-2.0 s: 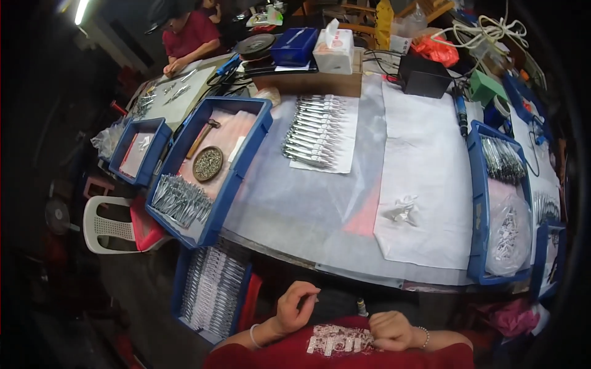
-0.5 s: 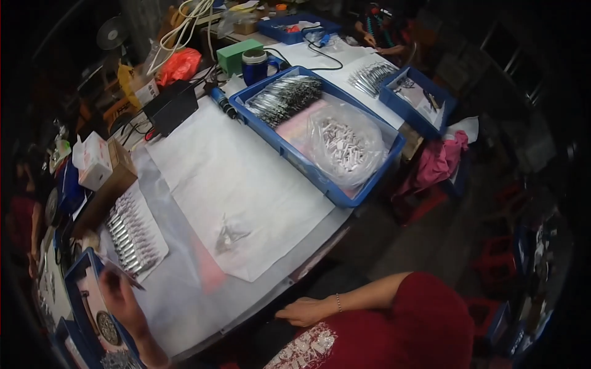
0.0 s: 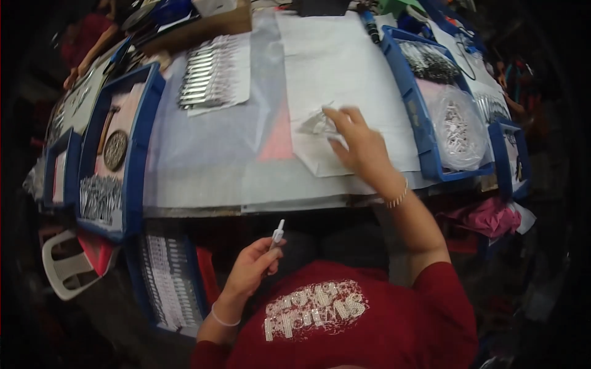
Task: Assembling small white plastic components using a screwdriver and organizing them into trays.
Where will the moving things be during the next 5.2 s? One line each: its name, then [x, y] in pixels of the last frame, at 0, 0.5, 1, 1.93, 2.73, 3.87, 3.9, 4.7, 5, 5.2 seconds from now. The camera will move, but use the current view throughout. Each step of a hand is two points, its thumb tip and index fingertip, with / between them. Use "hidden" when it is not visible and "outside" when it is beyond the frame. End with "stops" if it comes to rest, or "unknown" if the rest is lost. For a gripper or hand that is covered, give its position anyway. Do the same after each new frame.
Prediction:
metal drawing compass with white plastic head: [276, 239] [286, 245] [287, 240] [292, 242] [290, 240] [289, 237] stops
small screwdriver with clear handle: hidden hidden [305, 243] [305, 239] [293, 239] [292, 235] [292, 235] [295, 238] [292, 238] [307, 242]
left hand: [275, 250]/[282, 242] [283, 250]/[295, 255] [289, 244]/[299, 249] [294, 246]/[297, 251] [293, 244]/[291, 249] [291, 240]/[289, 244] [291, 240]/[290, 244] [290, 242]/[295, 251] [289, 239]/[290, 244] [290, 240]/[290, 245]
right hand: [337, 143]/[332, 125] [345, 199]/[335, 180] [324, 256]/[310, 239] [320, 248]/[307, 236] [311, 251]/[295, 239] [303, 242]/[296, 236] [303, 241]/[296, 235] [318, 248]/[301, 235] [310, 249]/[298, 236] [302, 246]/[295, 234]

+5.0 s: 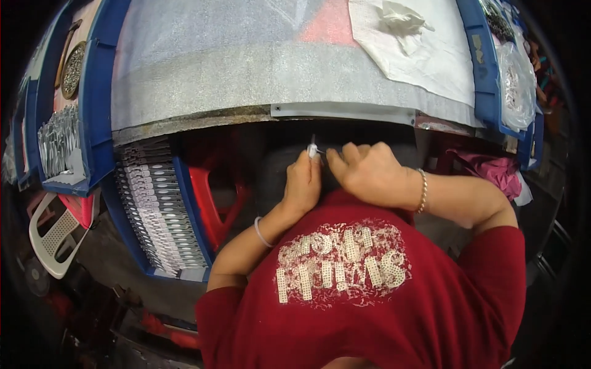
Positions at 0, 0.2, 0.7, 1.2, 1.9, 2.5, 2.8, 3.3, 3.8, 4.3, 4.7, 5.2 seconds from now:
small screwdriver with clear handle: [325, 153] [345, 159] [321, 150] [333, 155] [344, 157] [322, 153] [322, 151] [322, 149] [333, 156] [340, 157] [342, 159] [333, 154]
left hand: [316, 153]/[315, 159] [317, 154]/[315, 160] [314, 155]/[312, 161] [317, 155]/[317, 162] [318, 158]/[321, 168] [316, 156]/[313, 162] [318, 158]/[315, 163] [315, 154]/[312, 159] [316, 156]/[321, 168] stops
right hand: [348, 169]/[334, 151] [339, 164]/[329, 148] [343, 165]/[325, 148] [354, 175]/[341, 160] [355, 169]/[340, 150] [346, 168]/[332, 152] [346, 171]/[329, 153] [334, 159]/[327, 151] [357, 178]/[344, 159] [358, 173]/[345, 154] stops

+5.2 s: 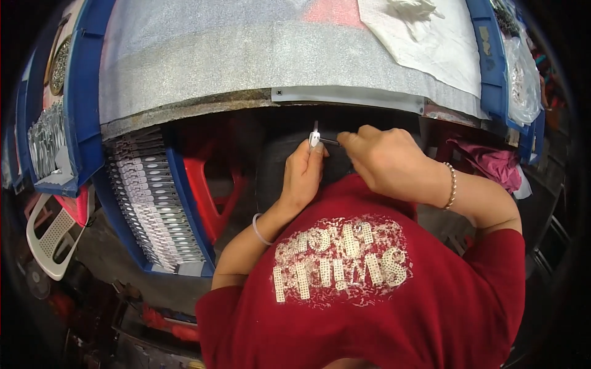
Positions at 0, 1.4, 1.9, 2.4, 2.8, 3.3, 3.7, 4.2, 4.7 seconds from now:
metal drawing compass with white plastic head: [314, 139] [302, 143] [320, 151] [319, 147] [319, 154] [313, 158] [312, 164] [311, 164] [308, 161]
small screwdriver with clear handle: [336, 143] [340, 141] [356, 150] stops
left hand: [320, 147]/[322, 158] [307, 149]/[318, 151] [322, 168]/[319, 163] [315, 158]/[314, 156] [314, 164]/[315, 159] [308, 169]/[310, 161] [308, 176]/[308, 167] [304, 174]/[306, 166] [302, 171]/[300, 171]
right hand: [361, 162]/[347, 143] [358, 165]/[348, 148] [315, 184]/[324, 191] [309, 182]/[318, 191] [310, 184]/[321, 194] [305, 190]/[319, 198] [305, 195]/[320, 203] [304, 193]/[315, 200] [299, 191]/[309, 201]

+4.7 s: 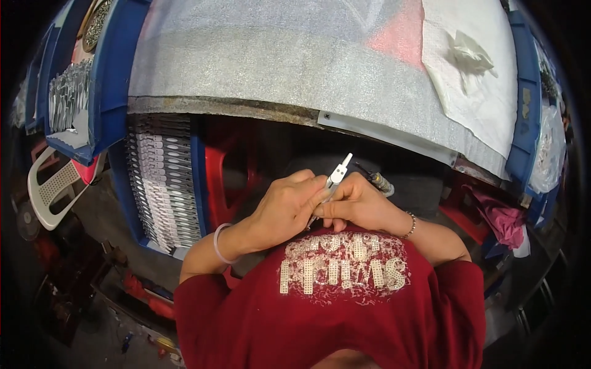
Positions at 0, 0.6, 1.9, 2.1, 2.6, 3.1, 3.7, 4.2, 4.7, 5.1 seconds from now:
metal drawing compass with white plastic head: [333, 183] [326, 183] [319, 198] [315, 210] [309, 209] [301, 221] [291, 237] [278, 223] [249, 256] [216, 228]
crumpled white wiping tissue: [469, 55] [469, 55] [331, 190] [324, 215] [323, 231] [326, 238] [499, 84] [483, 62] stops
left hand: [326, 192]/[323, 191] [326, 189]/[339, 176] [308, 211]/[308, 195] [312, 213]/[312, 199] [316, 223]/[319, 214] [316, 231]/[323, 232] [291, 245]/[313, 242] [279, 242]/[297, 226] [260, 237]/[279, 238] [186, 203]/[218, 200]
right hand: [317, 210]/[325, 221] [315, 212]/[317, 219] [351, 188]/[339, 173] [344, 200]/[332, 187] [344, 215]/[333, 203] [343, 221]/[328, 212] [501, 92]/[503, 57] [326, 207]/[301, 200] [271, 239]/[262, 230] [238, 217]/[227, 213]

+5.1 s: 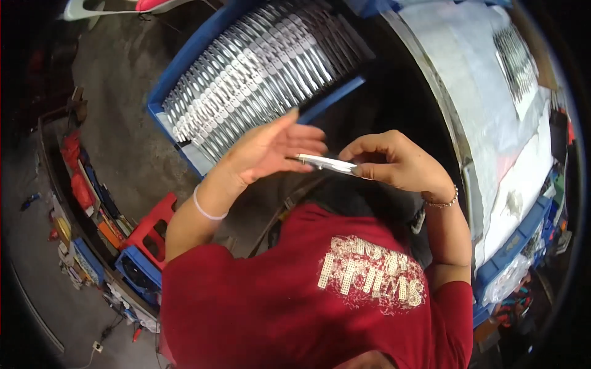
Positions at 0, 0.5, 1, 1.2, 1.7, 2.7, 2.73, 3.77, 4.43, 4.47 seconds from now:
metal drawing compass with white plastic head: [327, 164] [216, 72] [200, 82] [201, 83] hidden hidden hidden hidden hidden hidden
metal drawing compass with white plastic head: hidden hidden hidden hidden hidden [530, 54] [530, 54] [409, 200] stops
left hand: [295, 114]/[316, 138] [287, 139]/[284, 129] [286, 146]/[285, 129] [288, 142]/[286, 130] [357, 176]/[355, 151] [518, 42]/[524, 47] [519, 43]/[524, 48] [407, 205]/[405, 213] [405, 205]/[400, 211] [405, 205]/[400, 210]
right hand: [358, 172]/[346, 161] [231, 82]/[234, 82] [203, 81]/[204, 76] [213, 80]/[213, 72] [418, 216]/[433, 203] [406, 204]/[407, 196] [406, 204]/[407, 195] [423, 247]/[432, 236] [428, 238]/[437, 226] [429, 237]/[437, 224]

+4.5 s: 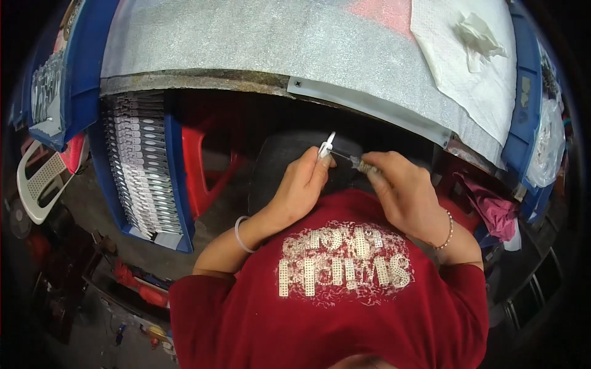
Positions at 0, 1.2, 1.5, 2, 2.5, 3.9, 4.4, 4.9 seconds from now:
small screwdriver with clear handle: [360, 165] [337, 153] [333, 143] [357, 162] [354, 160] [338, 147] [334, 145] [360, 155]
metal drawing compass with white plastic head: [324, 151] [326, 145] stops
left hand: [327, 159]/[331, 166] [327, 152]/[320, 154] [326, 148]/[319, 150] [326, 147]/[323, 151] [326, 150]/[328, 160] [326, 149]/[324, 153] stops
right hand: [371, 182]/[366, 163] [355, 174]/[342, 150] [356, 172]/[338, 148] [364, 175]/[356, 152] [372, 183]/[364, 158] [359, 169]/[344, 147] [355, 169]/[340, 144] [352, 168]/[347, 147]

